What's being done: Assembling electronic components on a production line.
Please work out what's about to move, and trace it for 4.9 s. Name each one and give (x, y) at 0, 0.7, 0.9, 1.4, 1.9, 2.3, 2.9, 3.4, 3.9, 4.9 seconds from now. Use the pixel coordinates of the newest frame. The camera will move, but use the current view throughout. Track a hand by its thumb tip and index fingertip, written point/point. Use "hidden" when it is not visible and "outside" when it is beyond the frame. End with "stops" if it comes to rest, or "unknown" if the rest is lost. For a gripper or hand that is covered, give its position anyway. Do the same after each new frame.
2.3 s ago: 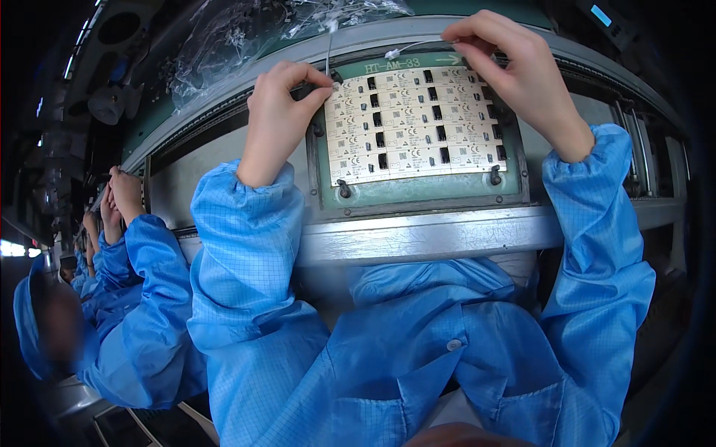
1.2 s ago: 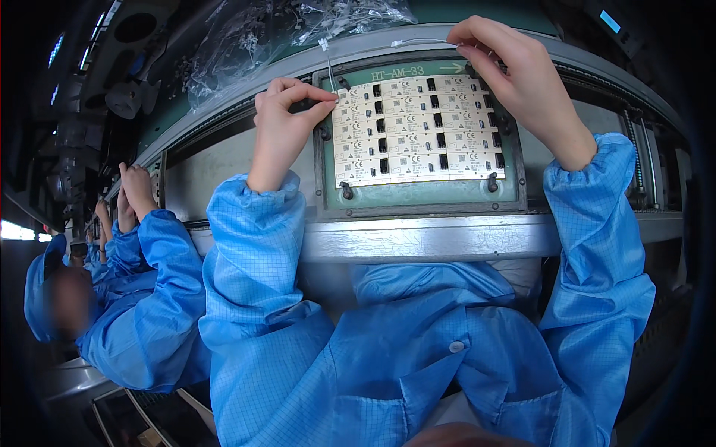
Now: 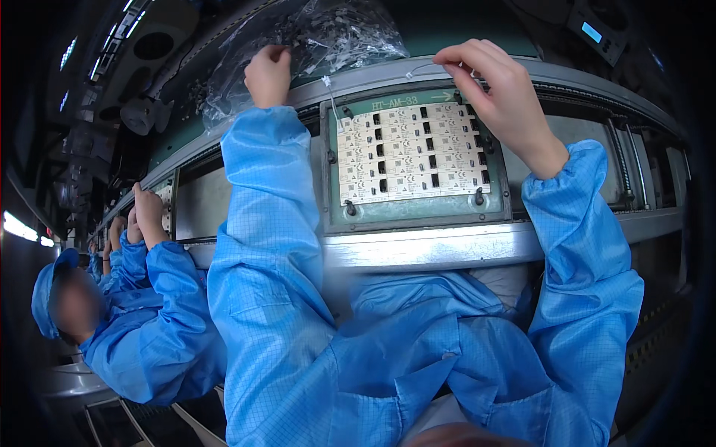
grey wire with white connectors: (432, 65) (385, 81) (380, 92) (382, 92) (376, 80) (378, 87) (382, 97) stops
grey wire with white connectors: hidden (319, 38) hidden hidden hidden hidden (340, 103) stops
grey wire with white connectors: hidden hidden hidden hidden hidden hidden (424, 45) (433, 63) (443, 78) hidden
left hand: (288, 53)/(284, 50) (294, 36)/(298, 36) (285, 32)/(289, 32) (270, 32)/(274, 29) (241, 32)/(244, 29) (267, 45)/(262, 43) (342, 142)/(341, 140) (336, 143)/(334, 141) stops
right hand: (452, 68)/(441, 57) (399, 83)/(400, 74) (396, 109)/(399, 103) (405, 110)/(399, 106) (415, 101)/(397, 97) (298, 83)/(289, 82) (439, 66)/(440, 56) (437, 76)/(437, 69) (439, 73)/(443, 70) unknown

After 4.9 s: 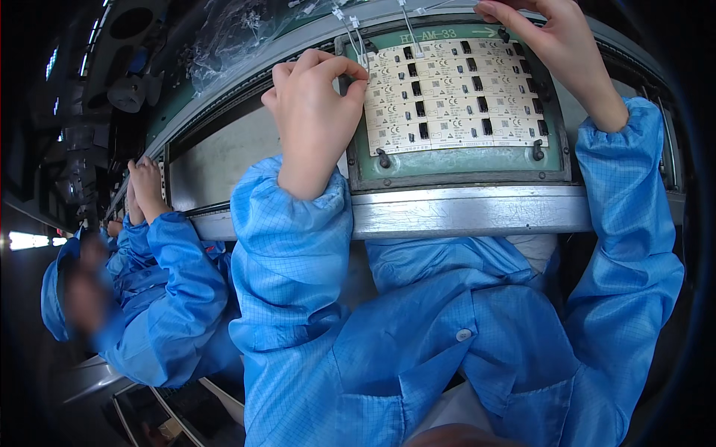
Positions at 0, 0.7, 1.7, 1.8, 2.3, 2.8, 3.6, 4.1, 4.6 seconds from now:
grey wire with white connectors: hidden hidden outside outside outside outside outside (537, 70) (540, 27)
grey wire with white connectors: hidden hidden hidden hidden hidden hidden (315, 4) outside outside
left hand: (354, 84)/(357, 80) (363, 86)/(366, 82) (360, 92)/(361, 91) (361, 91)/(362, 88) (353, 85)/(351, 82) (360, 87)/(358, 83) (295, 11)/(294, 7) (298, 12)/(294, 6) outside

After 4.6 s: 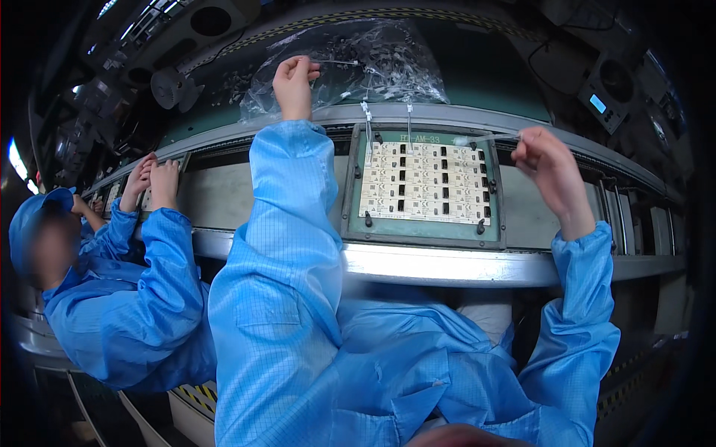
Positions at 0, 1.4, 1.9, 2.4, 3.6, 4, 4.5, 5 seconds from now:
grey wire with white connectors: (499, 135) (452, 113) hidden hidden (444, 128) stops
grey wire with white connectors: (337, 63) (343, 90) (316, 57) (352, 61) (416, 131) (413, 135) (413, 132) (410, 130)
grey wire with white connectors: hidden hidden hidden hidden (474, 88) (458, 98) (457, 104) (461, 99)
left hand: (307, 59)/(309, 60) (322, 50)/(342, 48) (325, 57)/(319, 34) (351, 63)/(356, 49) (408, 159)/(409, 157) (399, 161)/(401, 158) (402, 163)/(403, 157) (409, 175)/(404, 167)
right hand: (525, 134)/(518, 136) (482, 155)/(464, 149) (366, 69)/(357, 66) (384, 77)/(380, 79) (488, 115)/(483, 103) (479, 116)/(475, 112) (475, 117)/(463, 110) (479, 114)/(470, 107)

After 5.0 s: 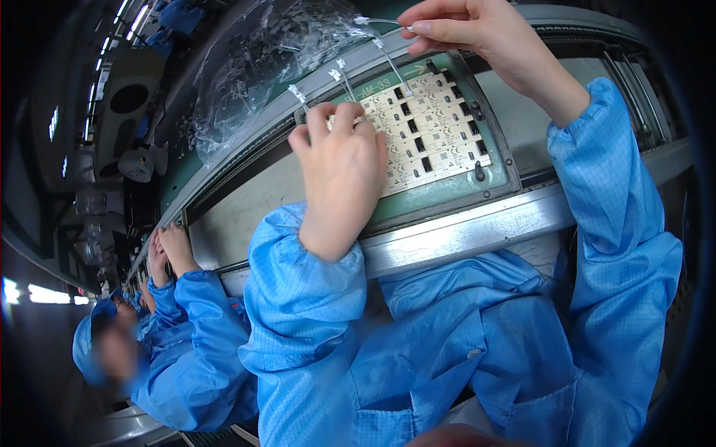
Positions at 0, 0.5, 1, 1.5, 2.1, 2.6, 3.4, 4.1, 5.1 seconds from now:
grey wire with white connectors: (345, 91) (357, 100) stops
grey wire with white connectors: (384, 21) (390, 27) (376, 48) (391, 66) (401, 80) (404, 79) (402, 77) (396, 77) (396, 77)
grey wire with white connectors: hidden hidden hidden hidden (247, 72) (348, 120) (330, 113) (336, 110) (400, 26)
left hand: (378, 139)/(368, 133) (288, 57)/(291, 57) (311, 71)/(298, 63) (306, 70)/(298, 64) (237, 76)/(246, 75) (306, 77)/(314, 104) (306, 74)/(305, 104) (301, 68)/(309, 96) (281, 64)/(271, 64)
right hand: (415, 27)/(404, 25) (415, 22)/(409, 24) (411, 59)/(405, 56) (422, 87)/(423, 85) (427, 103)/(430, 96) (439, 106)/(432, 100) (430, 101)/(431, 98) (408, 116)/(383, 83) (410, 36)/(408, 32)

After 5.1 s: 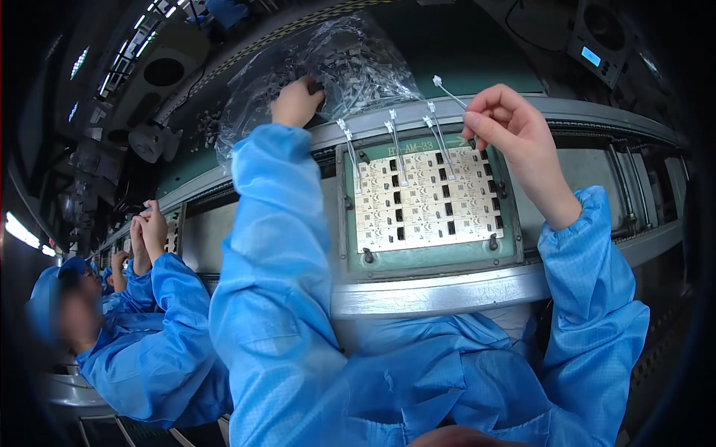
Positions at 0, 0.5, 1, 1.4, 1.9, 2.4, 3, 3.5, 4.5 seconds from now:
grey wire with white connectors: (456, 99) (435, 103) (432, 87) (433, 101) (395, 153) (396, 161) stops
grey wire with white connectors: hidden hidden hidden (238, 81) (321, 112) (329, 105) (333, 103) (268, 93) hidden
left hand: (317, 88)/(305, 85) (308, 86)/(304, 76) (287, 90)/(286, 87) (247, 90)/(253, 84) (310, 102)/(313, 98) (333, 128)/(333, 93) (337, 115)/(335, 102) (272, 99)/(269, 95) (309, 106)/(304, 103)
right hand: (467, 115)/(464, 109) (446, 126)/(448, 117) (460, 112)/(444, 100) (452, 125)/(439, 118) (415, 171)/(413, 165) (418, 190)/(414, 186) (433, 196)/(417, 188) (367, 99)/(349, 102) (344, 93)/(339, 89)

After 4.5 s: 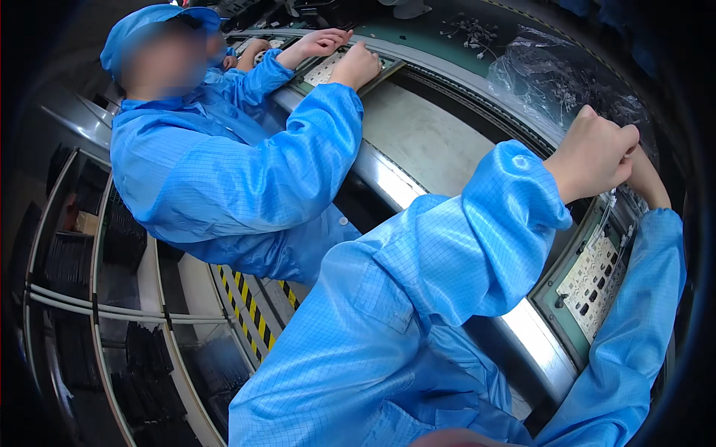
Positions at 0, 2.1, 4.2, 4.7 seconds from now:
grey wire with white connectors: hidden (670, 297) (669, 316) (664, 320)
left hand: (626, 159)/(624, 152) (565, 251)/(574, 251) (580, 251)/(585, 252) (575, 248)/(577, 248)

